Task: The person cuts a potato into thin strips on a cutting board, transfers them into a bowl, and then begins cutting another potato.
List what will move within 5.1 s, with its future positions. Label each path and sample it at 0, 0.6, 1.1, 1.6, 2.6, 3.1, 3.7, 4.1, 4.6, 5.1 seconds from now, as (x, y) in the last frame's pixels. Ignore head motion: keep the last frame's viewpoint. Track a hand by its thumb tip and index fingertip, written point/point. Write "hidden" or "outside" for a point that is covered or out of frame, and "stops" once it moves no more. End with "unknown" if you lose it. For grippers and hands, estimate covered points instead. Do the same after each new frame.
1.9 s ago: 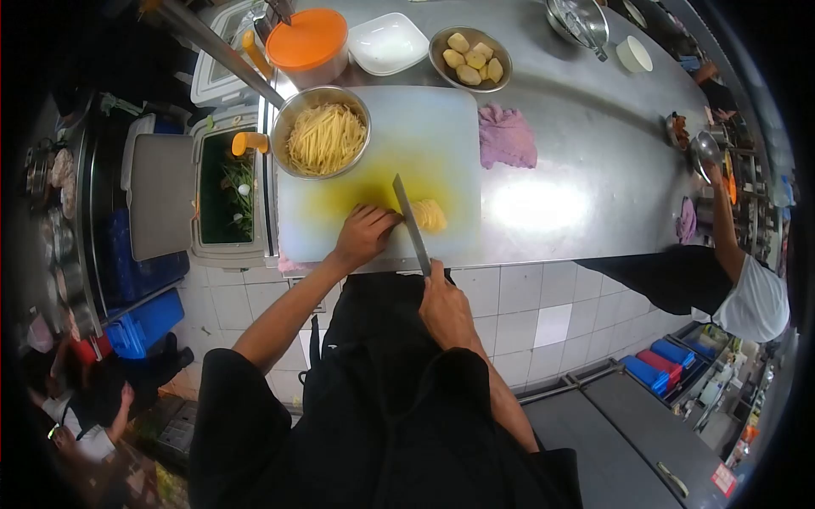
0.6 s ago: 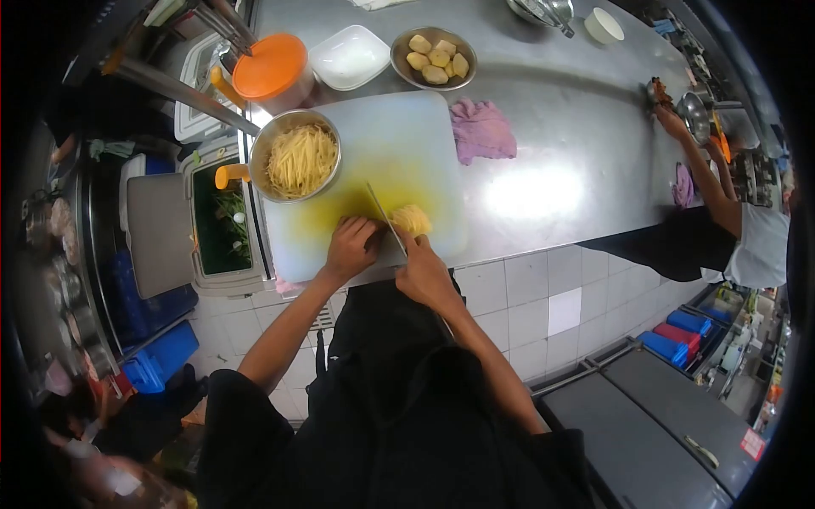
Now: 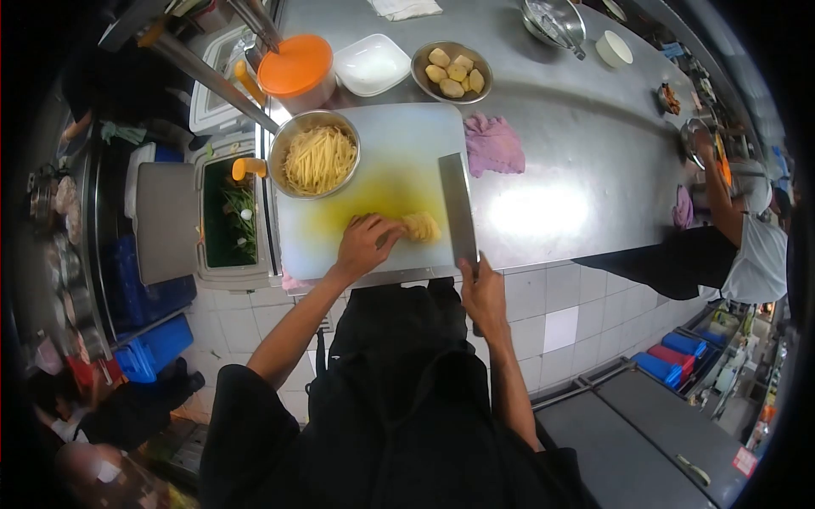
steel cleaver: (458, 214) (451, 194) (451, 192) stops
left hand: (399, 230)/(399, 224) (401, 232)/(394, 223) (410, 225)/(409, 216) (405, 233)/(407, 224) (432, 239)/(434, 212) (435, 237)/(433, 207) (427, 230)/(427, 214) (425, 231)/(421, 203) (418, 246)/(411, 202) (421, 242)/(425, 232)
right hand: (464, 259)/(470, 254) (465, 235)/(468, 222) (468, 237)/(469, 219) (466, 235)/(468, 218) (470, 233)/(470, 219) (469, 233)/(470, 219) (469, 233)/(470, 219) (469, 233)/(470, 219) (471, 230)/(476, 229) (472, 235)/(477, 225)

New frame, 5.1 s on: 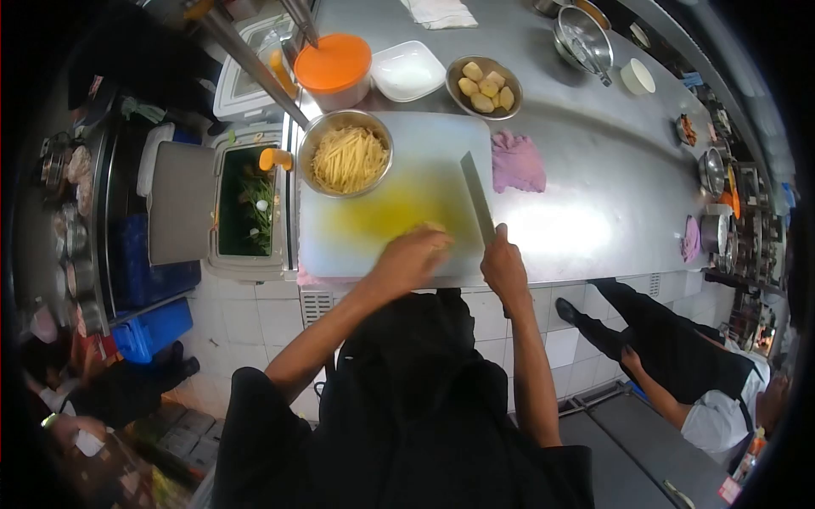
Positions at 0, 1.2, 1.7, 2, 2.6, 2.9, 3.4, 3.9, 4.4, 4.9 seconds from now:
steel cleaver: (479, 201) (479, 202) (477, 201) (477, 202) (450, 237) (450, 236) (449, 238) (446, 231) stops
left hand: (446, 251)/(449, 241) (355, 188)/(359, 177) (439, 264)/(445, 230) (438, 250)/(441, 231) (427, 237)/(438, 224) stops
right hand: (492, 249)/(497, 240) (490, 244)/(496, 232) (489, 245)/(494, 230) (490, 244)/(496, 230) (470, 285)/(471, 267) (470, 292)/(471, 272) (468, 286)/(469, 268) stops

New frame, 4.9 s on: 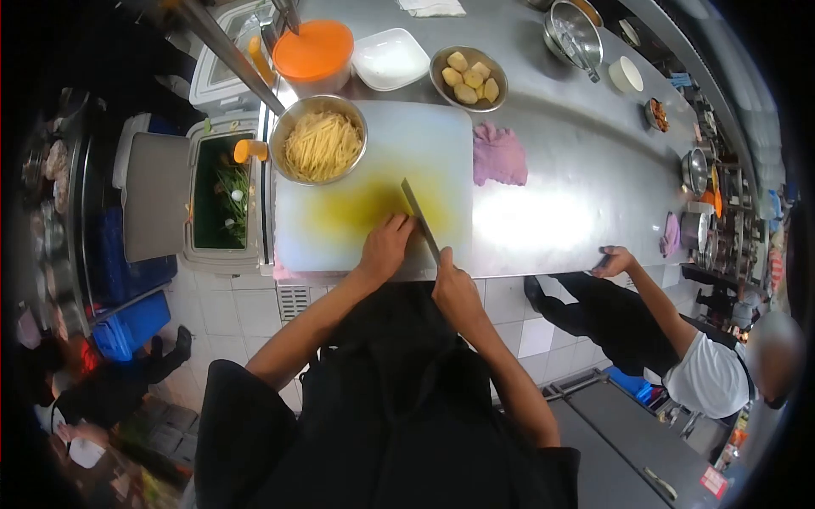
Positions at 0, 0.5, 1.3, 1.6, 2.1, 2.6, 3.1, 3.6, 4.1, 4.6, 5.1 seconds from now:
steel cleaver: (422, 221) (425, 227) (426, 230) (425, 232) (423, 229) (419, 226) (415, 220) (414, 222) (416, 230) (406, 214) (406, 216)
left hand: (406, 229)/(413, 217) (401, 235)/(412, 218) (402, 231)/(412, 216) (403, 233)/(411, 218) (401, 229)/(411, 213) (402, 232)/(411, 218) (399, 238)/(409, 223) (390, 224)/(396, 220) (394, 233)/(404, 216) stops
right hand: (444, 274)/(448, 257) (449, 286)/(451, 263) (445, 275)/(450, 255) (445, 281)/(449, 265) (445, 272)/(448, 255) (443, 276)/(445, 257) (435, 272)/(442, 252) (437, 275)/(438, 260) (443, 289)/(443, 274) (431, 275)/(432, 251) (433, 272)/(433, 251)

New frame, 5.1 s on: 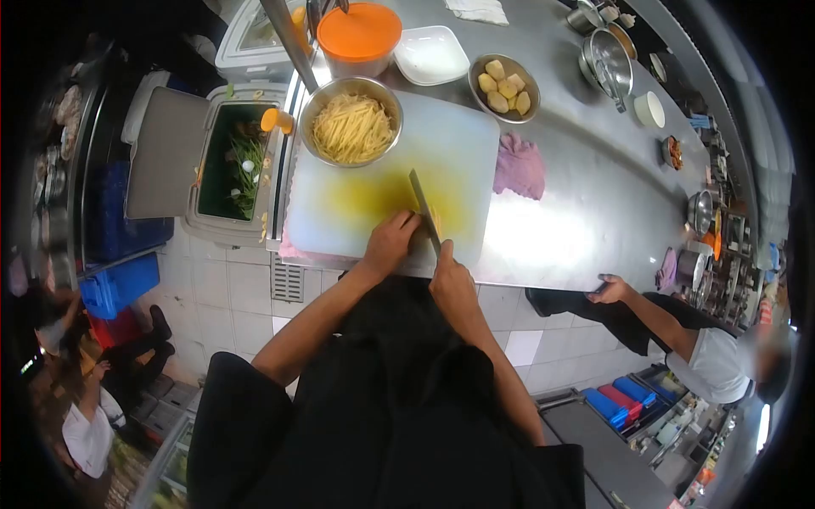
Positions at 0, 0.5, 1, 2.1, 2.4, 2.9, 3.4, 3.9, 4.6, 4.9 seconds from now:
left hand: (408, 231)/(419, 214) (406, 233)/(418, 216) (407, 233)/(416, 218) (399, 224)/(408, 217) (400, 227)/(412, 214) (398, 227)/(411, 213) (397, 226)/(411, 211) (395, 233)/(408, 218) (391, 234)/(405, 218) (391, 239)/(406, 223)
right hand: (444, 272)/(447, 251) (441, 277)/(446, 256) (443, 287)/(446, 268) (437, 271)/(440, 255) (435, 279)/(437, 264) (437, 282)/(441, 258) (433, 275)/(436, 256) (429, 273)/(435, 253) (424, 269)/(428, 250) (421, 276)/(428, 255)

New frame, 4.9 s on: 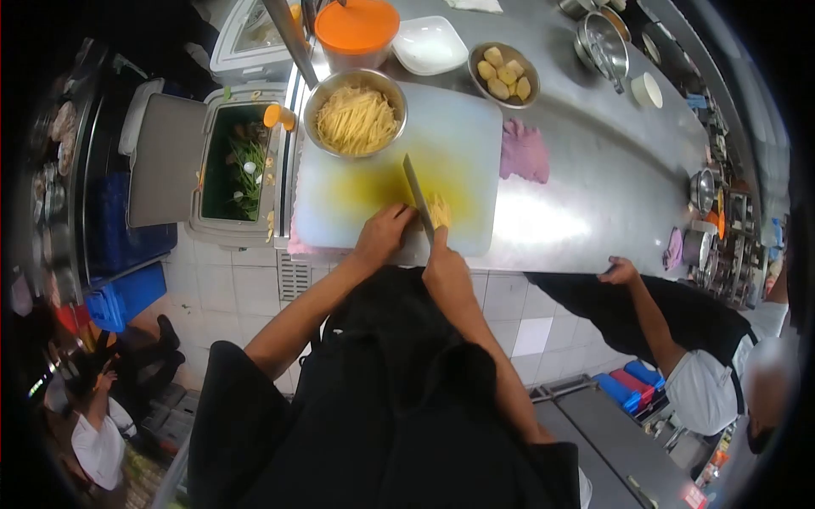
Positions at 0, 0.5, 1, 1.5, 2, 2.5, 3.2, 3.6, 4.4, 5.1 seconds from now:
steel cleaver: (419, 200) (418, 200) (416, 201) (414, 204) (413, 202) (412, 203) (411, 199) (408, 206) (438, 208) (462, 208)
sliced yellow potato: (436, 214) (436, 213) (434, 213) (433, 215) (433, 215) (434, 216) (434, 214) (432, 216) (413, 220) (429, 211)
left hand: (401, 229)/(415, 212) (401, 224)/(416, 207) (399, 224)/(413, 207) (397, 226)/(409, 211) (397, 224)/(409, 211) (393, 227)/(406, 212) (387, 223)/(400, 212) (383, 219)/(398, 207) (381, 208)/(381, 201) (428, 186)/(441, 192)
right hand: (434, 265)/(439, 243) (433, 262)/(439, 241) (431, 260)/(437, 239) (424, 262)/(432, 239) (421, 261)/(428, 239) (419, 260)/(430, 236) (419, 254)/(428, 235) (417, 260)/(424, 242) (438, 243)/(450, 233) (463, 234)/(467, 229)

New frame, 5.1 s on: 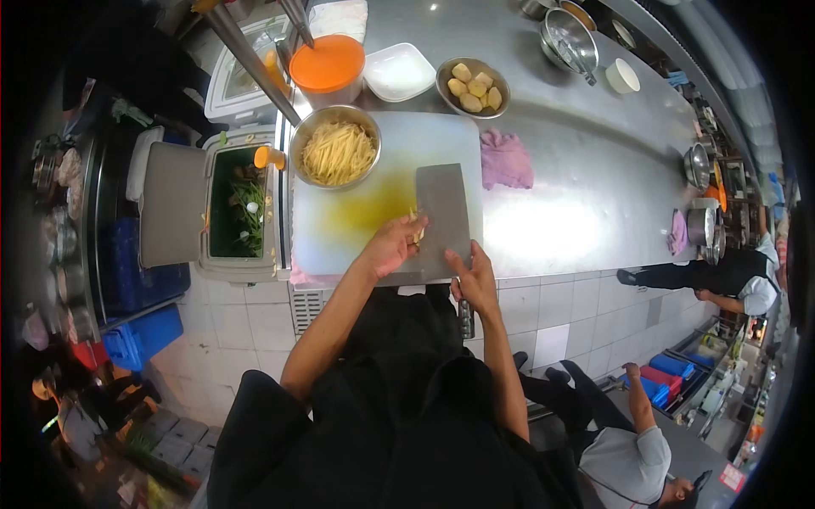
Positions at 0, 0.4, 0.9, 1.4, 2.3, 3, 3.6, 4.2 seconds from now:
steel cleaver: (443, 221) (483, 227) (416, 225) (387, 154) (433, 177) stops
left hand: (410, 205)/(426, 210) (418, 222)/(408, 210) (427, 226)/(410, 197) (365, 129)/(354, 104) (317, 142)/(330, 125) unknown
right hand: (448, 246)/(454, 241) (482, 249)/(485, 250) (414, 261)/(422, 253) (394, 187)/(398, 184) (445, 221)/(444, 200) (725, 410)/(688, 425) (699, 487)/outside outside

